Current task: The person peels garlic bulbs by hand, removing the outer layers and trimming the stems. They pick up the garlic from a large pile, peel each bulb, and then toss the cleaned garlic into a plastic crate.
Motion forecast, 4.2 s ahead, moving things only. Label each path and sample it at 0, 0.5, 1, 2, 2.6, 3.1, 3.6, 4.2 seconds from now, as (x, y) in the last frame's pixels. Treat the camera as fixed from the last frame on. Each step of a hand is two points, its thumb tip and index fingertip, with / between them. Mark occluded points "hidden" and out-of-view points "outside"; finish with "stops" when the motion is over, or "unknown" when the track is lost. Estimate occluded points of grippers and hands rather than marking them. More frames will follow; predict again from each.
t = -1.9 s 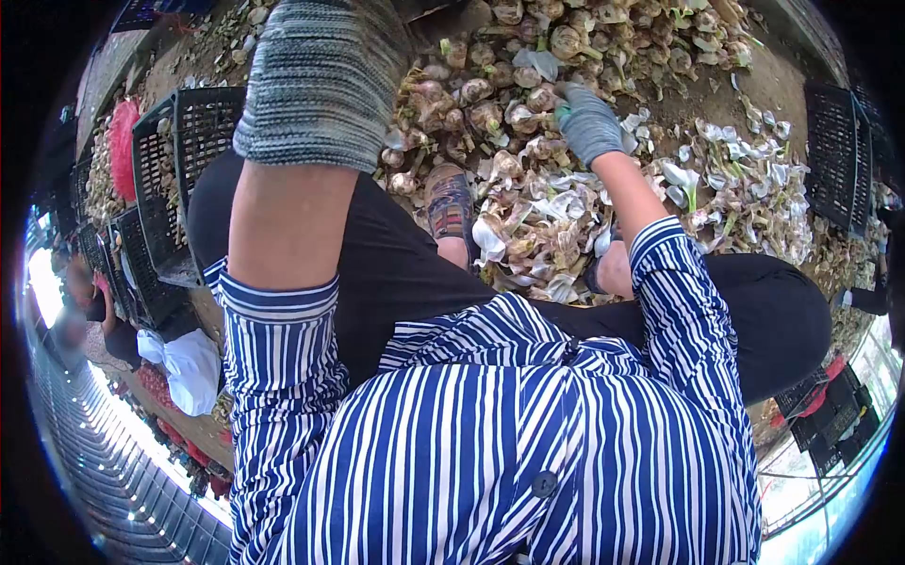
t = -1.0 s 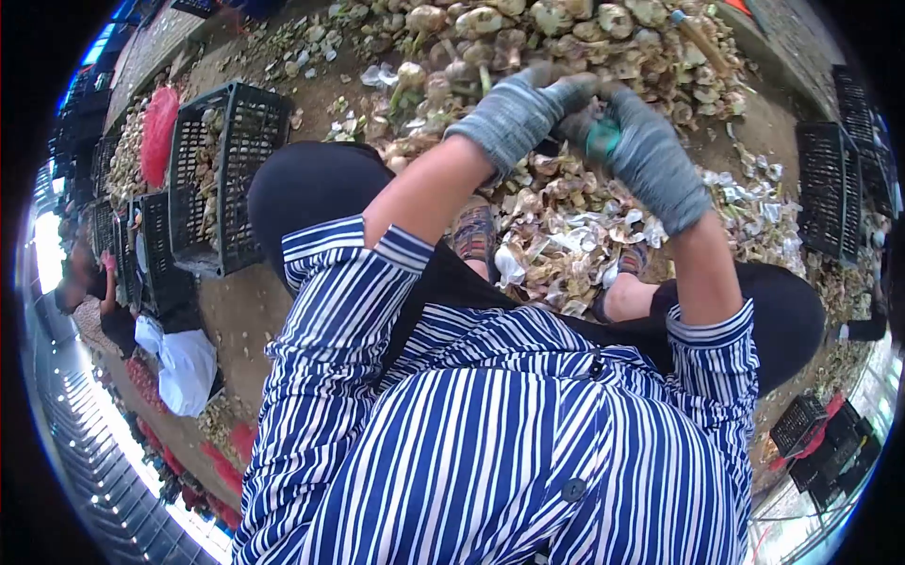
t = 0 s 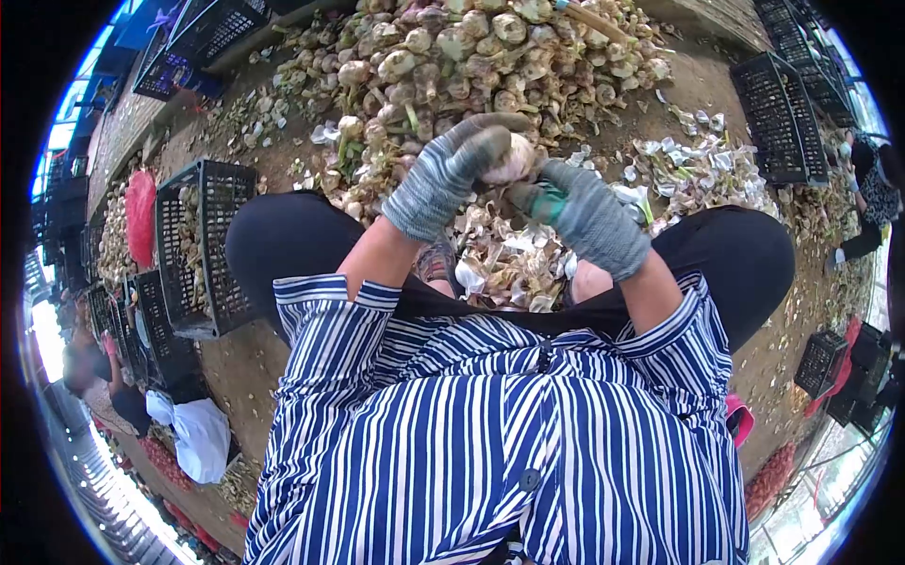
garlic bulb with green stem: (511, 157) (526, 170) (531, 157) (520, 133) (479, 143) (454, 152) (370, 137) (401, 148)
left hand: (506, 124)/(529, 121) (506, 195)/(552, 146) (520, 160)/(528, 133) (490, 102)/(521, 113) (478, 112)/(489, 122) (444, 109)/(478, 123) (356, 87)/(385, 72) (393, 98)/(399, 105)
right hand: (526, 202)/(517, 175) (561, 159)/(542, 151) (592, 134)/(568, 131) (533, 205)/(535, 189) (532, 256)/(535, 237) (524, 194)/(526, 166) (548, 173)/(551, 153) (507, 146)/(509, 133)

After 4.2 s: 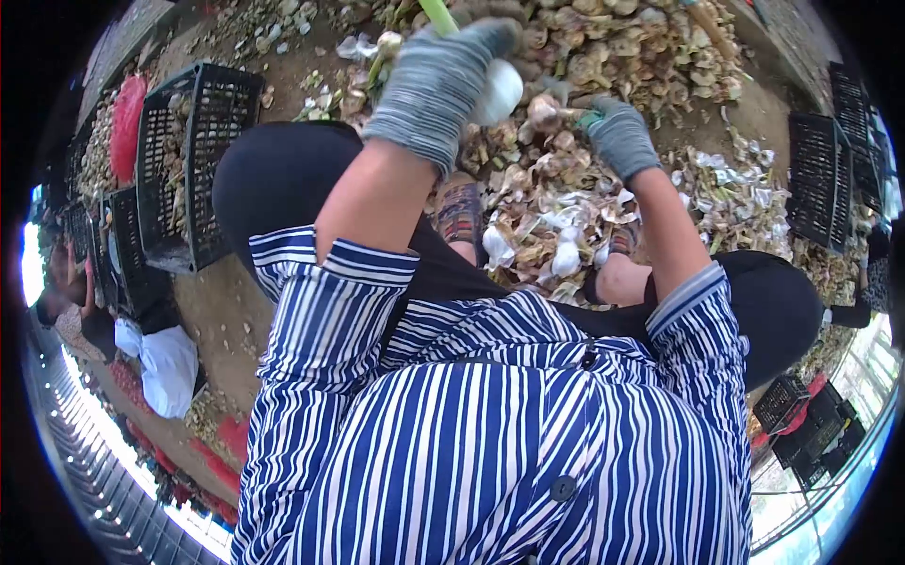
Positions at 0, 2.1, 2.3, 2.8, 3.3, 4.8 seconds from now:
garlic bulb with green stem: (493, 92) (586, 195) (582, 202) (571, 174) (569, 188) (563, 150)
garlic bulb with green stem: (546, 113) (639, 163) (636, 159) (629, 127) (630, 161) (607, 93)
left hand: (507, 26)/(502, 37) (626, 207)/(655, 138) (661, 204)/(644, 135) (639, 115)/(633, 100) (643, 138)/(629, 136) (589, 55)/(612, 86)
right hand: (586, 119)/(588, 104) (661, 189)/(651, 162) (675, 184)/(664, 163) (643, 236)/(649, 194) (656, 210)/(667, 187) (632, 232)/(627, 192)

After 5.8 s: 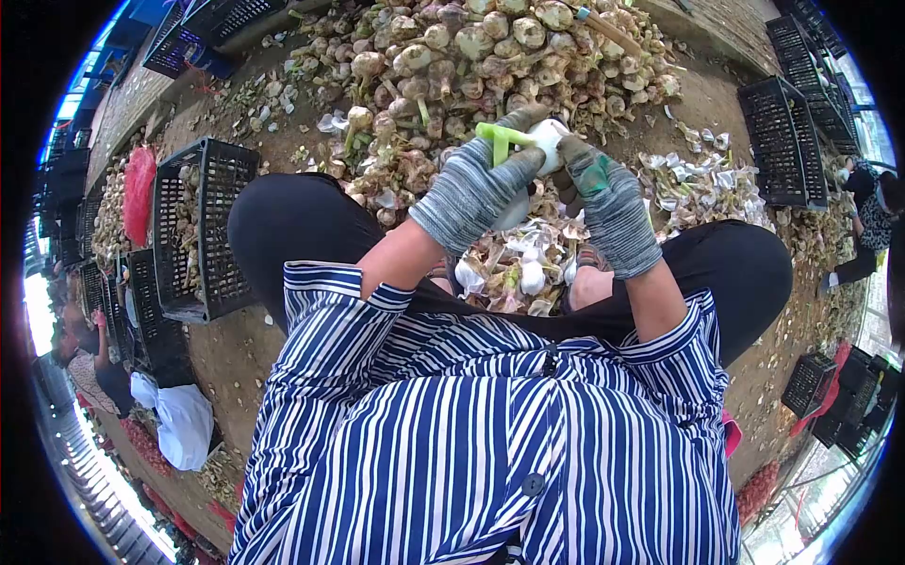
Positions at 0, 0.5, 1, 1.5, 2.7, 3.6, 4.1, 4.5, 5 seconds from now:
garlic bulb with green stem: (508, 206) (499, 204) (505, 204) (484, 185) (497, 184) hidden hidden hidden hidden
garlic bulb with green stem: (546, 145) (540, 145) (542, 142) (514, 124) (503, 143) hidden hidden hidden hidden
garlic bulb with pale green stem: hidden hidden hidden hidden hidden hidden (459, 179) (443, 114) (488, 161)
left hand: (541, 153)/(545, 119) (535, 146)/(541, 142) (534, 146)/(537, 125) (482, 103)/(515, 117) (323, 75)/(359, 61) (238, 105)/(257, 85) (291, 54)/(307, 48) (423, 88)/(434, 98) (508, 158)/(501, 165)
right hand: (569, 158)/(555, 156) (571, 162)/(554, 161) (570, 155)/(550, 159) (580, 176)/(586, 172) (529, 130)/(500, 136) (499, 63)/(498, 68) (474, 181)/(484, 172) (483, 126)/(484, 118) (513, 193)/(521, 173)

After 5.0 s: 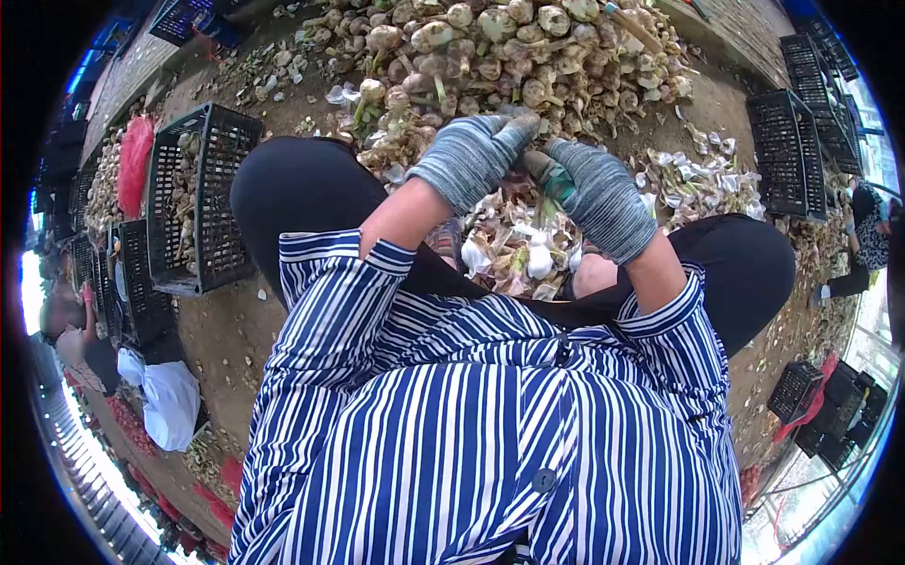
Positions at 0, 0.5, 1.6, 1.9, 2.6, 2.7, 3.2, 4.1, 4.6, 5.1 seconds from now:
garlic bulb with pale green stem: (518, 138) (540, 144) (563, 159) (582, 174) (585, 174) (592, 184) (573, 151) (560, 132) (575, 134) (570, 136)
left hand: (541, 136)/(528, 144) (539, 118)/(543, 108) (576, 180)/(570, 138) (578, 151)/(577, 125) (586, 213)/(577, 154) (598, 224)/(595, 164) (602, 163)/(598, 130) (568, 119)/(561, 114) (557, 101)/(581, 125) (581, 126)/(568, 120)
right hand: (543, 172)/(549, 154) (568, 165)/(558, 143) (609, 127)/(606, 132) (611, 153)/(611, 133) (621, 151)/(618, 124) (633, 139)/(621, 120) (680, 151)/(693, 130) (594, 148)/(599, 135) (613, 162)/(620, 151) (602, 158)/(607, 142)

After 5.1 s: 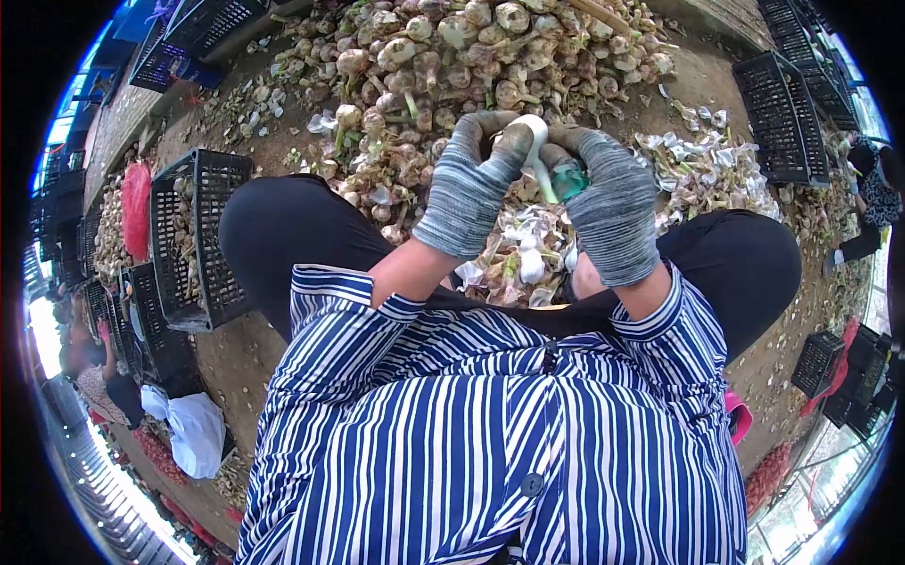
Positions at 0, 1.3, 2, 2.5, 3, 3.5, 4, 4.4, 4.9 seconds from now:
garlic bulb with pale green stem: (522, 141) (540, 154) (514, 167) (463, 135) (357, 112) (241, 141) (373, 160) (438, 206) (453, 198)
garlic bulb with long thick stem: hidden hidden hidden hidden hidden (472, 194) (445, 125) (481, 143) (494, 132)
left hand: (528, 130)/(521, 124) (507, 130)/(558, 150) (496, 116)/(528, 141) (449, 105)/(481, 126) (318, 71)/(355, 57) (234, 93)/(260, 73) (375, 116)/(378, 99) (462, 124)/(495, 141) (459, 107)/(501, 129)
right hand: (557, 159)/(562, 140) (577, 165)/(568, 130) (554, 188)/(547, 151) (566, 167)/(556, 141) (554, 170)/(565, 163) (485, 205)/(479, 200) (476, 149)/(443, 110) (527, 169)/(526, 145) (538, 174)/(537, 139)

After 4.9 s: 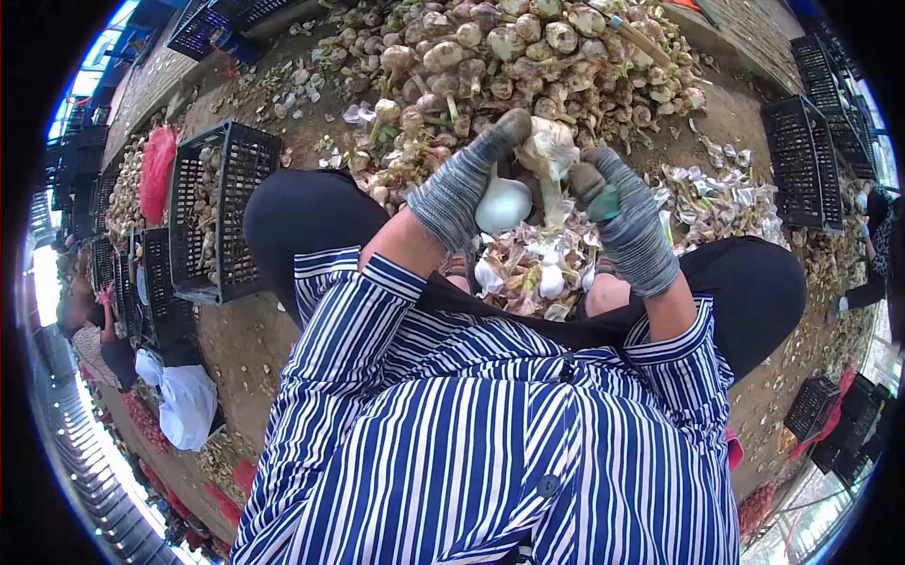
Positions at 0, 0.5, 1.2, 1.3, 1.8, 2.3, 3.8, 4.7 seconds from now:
garlic bulb with pale green stem: (502, 203) (493, 201) (512, 211) (511, 199) (514, 218) (503, 202) (513, 195) (492, 184)
garlic bulb with long thick stem: (547, 147) (541, 157) (549, 157) (546, 166) (553, 167) (543, 141) (537, 142) (504, 134)
left hand: (523, 119)/(552, 145) (518, 142)/(554, 132) (566, 193)/(543, 140) (555, 200)/(551, 141) (568, 192)/(569, 140) (508, 133)/(557, 129) (533, 113)/(558, 140) (482, 101)/(516, 116)
right hand: (582, 192)/(583, 159) (574, 187)/(562, 169) (590, 189)/(592, 169) (586, 191)/(586, 172) (592, 173)/(584, 168) (621, 205)/(625, 187) (565, 264)/(566, 239) (632, 191)/(628, 170)

